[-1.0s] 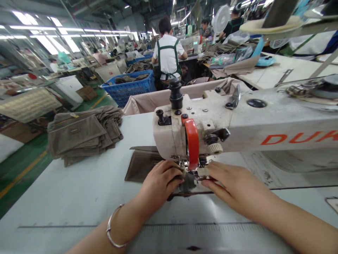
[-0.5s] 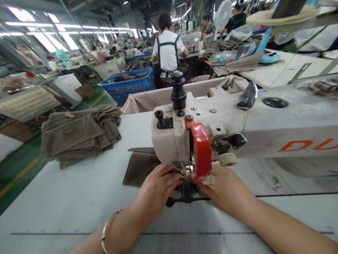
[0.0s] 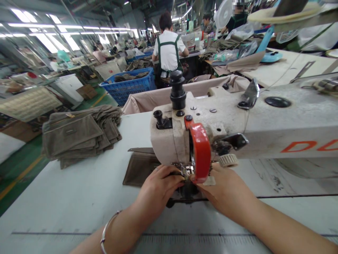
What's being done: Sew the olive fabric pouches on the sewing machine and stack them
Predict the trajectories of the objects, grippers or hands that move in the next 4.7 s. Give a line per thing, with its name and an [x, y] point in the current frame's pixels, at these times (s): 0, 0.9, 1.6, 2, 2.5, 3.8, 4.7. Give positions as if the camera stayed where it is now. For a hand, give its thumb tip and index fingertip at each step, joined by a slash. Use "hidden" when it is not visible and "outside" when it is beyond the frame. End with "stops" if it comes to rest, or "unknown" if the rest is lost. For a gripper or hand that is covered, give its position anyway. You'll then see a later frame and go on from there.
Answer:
left hand: [182, 183]/[187, 180] [183, 185]/[186, 181] [182, 190]/[187, 187] [186, 196]/[192, 196] [185, 192]/[192, 193] [181, 186]/[188, 183] [185, 184]/[189, 178]
right hand: [199, 181]/[192, 184] [198, 183]/[187, 185] [202, 205]/[198, 198] [196, 202]/[189, 197] [199, 199]/[193, 199] [192, 191]/[188, 193] [195, 194]/[186, 190]

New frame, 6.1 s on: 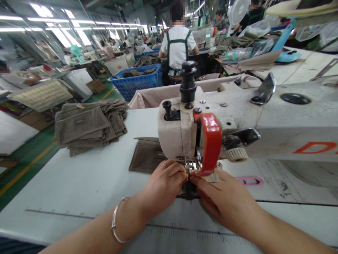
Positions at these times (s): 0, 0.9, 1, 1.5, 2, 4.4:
olive fabric pouch: [154, 157] [155, 148] [154, 148] [152, 190] [151, 201] [166, 197]
left hand: [188, 179]/[190, 180] [181, 165]/[187, 168] [181, 163]/[186, 165] [178, 180]/[188, 177] [171, 181]/[189, 173] unknown
right hand: [203, 191]/[190, 183] [198, 181]/[187, 170] [198, 182]/[188, 170] [198, 183]/[193, 180] [192, 191]/[181, 176] [192, 197]/[183, 190]

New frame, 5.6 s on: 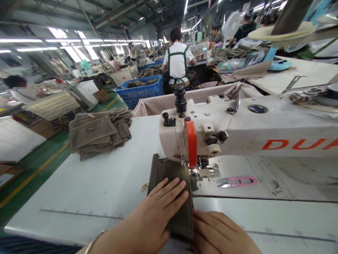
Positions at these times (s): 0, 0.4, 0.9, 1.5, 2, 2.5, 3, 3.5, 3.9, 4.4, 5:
olive fabric pouch: [170, 189] [170, 191] [171, 197] [171, 195] [171, 195] [169, 183] [166, 169] [162, 155] [161, 145] [160, 145] [156, 190]
left hand: [167, 227]/[189, 196] [178, 225]/[188, 219] [188, 235]/[191, 240] [189, 239]/[199, 241] [189, 244]/[197, 248] [187, 222]/[197, 227] [182, 197]/[192, 198] [180, 178]/[189, 179] [180, 168]/[186, 168] [180, 166]/[185, 166] [193, 240]/[187, 196]
right hand: [198, 238]/[190, 236] [203, 245]/[194, 243] outside outside outside/[201, 252] [204, 241]/[193, 227] [201, 210]/[189, 204] [199, 189]/[188, 182] [197, 182]/[189, 174] [197, 182]/[190, 177] [202, 190]/[192, 189]

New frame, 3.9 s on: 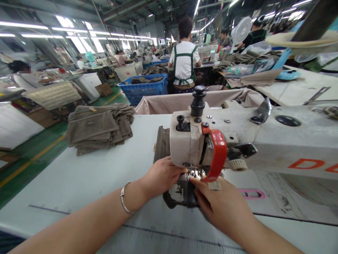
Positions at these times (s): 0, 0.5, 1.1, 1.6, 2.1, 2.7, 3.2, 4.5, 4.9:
olive fabric pouch: [163, 147] [161, 146] [154, 194] [154, 196] [155, 188] [154, 181] [153, 170] [157, 157] [157, 162]
left hand: [182, 173]/[188, 173] [182, 171]/[187, 171] outside/[189, 204] [192, 232]/[200, 216] [191, 219]/[200, 207] [188, 203]/[194, 195] [186, 192]/[194, 187] [183, 184]/[189, 181] [189, 183]/[191, 183]
right hand: [200, 190]/[191, 180] [199, 189]/[192, 184] [205, 199]/[194, 197] [204, 199]/[192, 195] [205, 198]/[190, 191] [207, 194]/[198, 195] [205, 197]/[192, 189] [203, 185]/[208, 187] [199, 189]/[192, 186]

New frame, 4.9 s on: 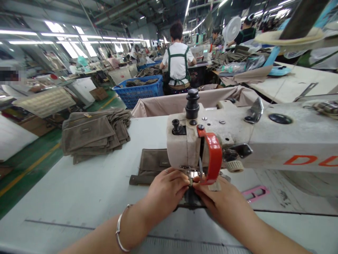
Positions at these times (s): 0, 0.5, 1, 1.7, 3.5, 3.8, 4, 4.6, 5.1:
olive fabric pouch: [157, 165] [158, 162] [158, 162] [159, 161] [80, 119] [83, 134] stops
left hand: [189, 184]/[192, 184] [187, 179]/[190, 178] [186, 177]/[189, 178] [188, 178]/[190, 177] [72, 137]/[79, 136] unknown
right hand: [200, 190]/[193, 188] [201, 181]/[194, 180] stops

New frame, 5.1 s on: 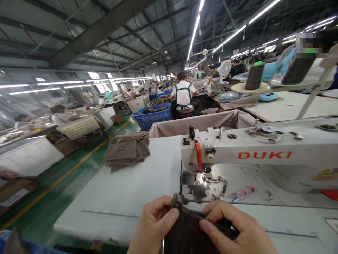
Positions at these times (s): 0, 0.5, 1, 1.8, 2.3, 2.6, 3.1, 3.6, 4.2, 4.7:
olive fabric pouch: [187, 231] [161, 236] [176, 188] [174, 188] [174, 188] [174, 189] [175, 188] [175, 187] [173, 183] [175, 179]
left hand: [179, 210]/[181, 207] [179, 211]/[178, 214] [190, 170]/[191, 171] [193, 185]/[197, 181] [192, 186]/[196, 182] [191, 186]/[197, 182] [197, 215]/[199, 191] [193, 195]/[199, 187] [196, 194]/[203, 188] [195, 198]/[201, 197]

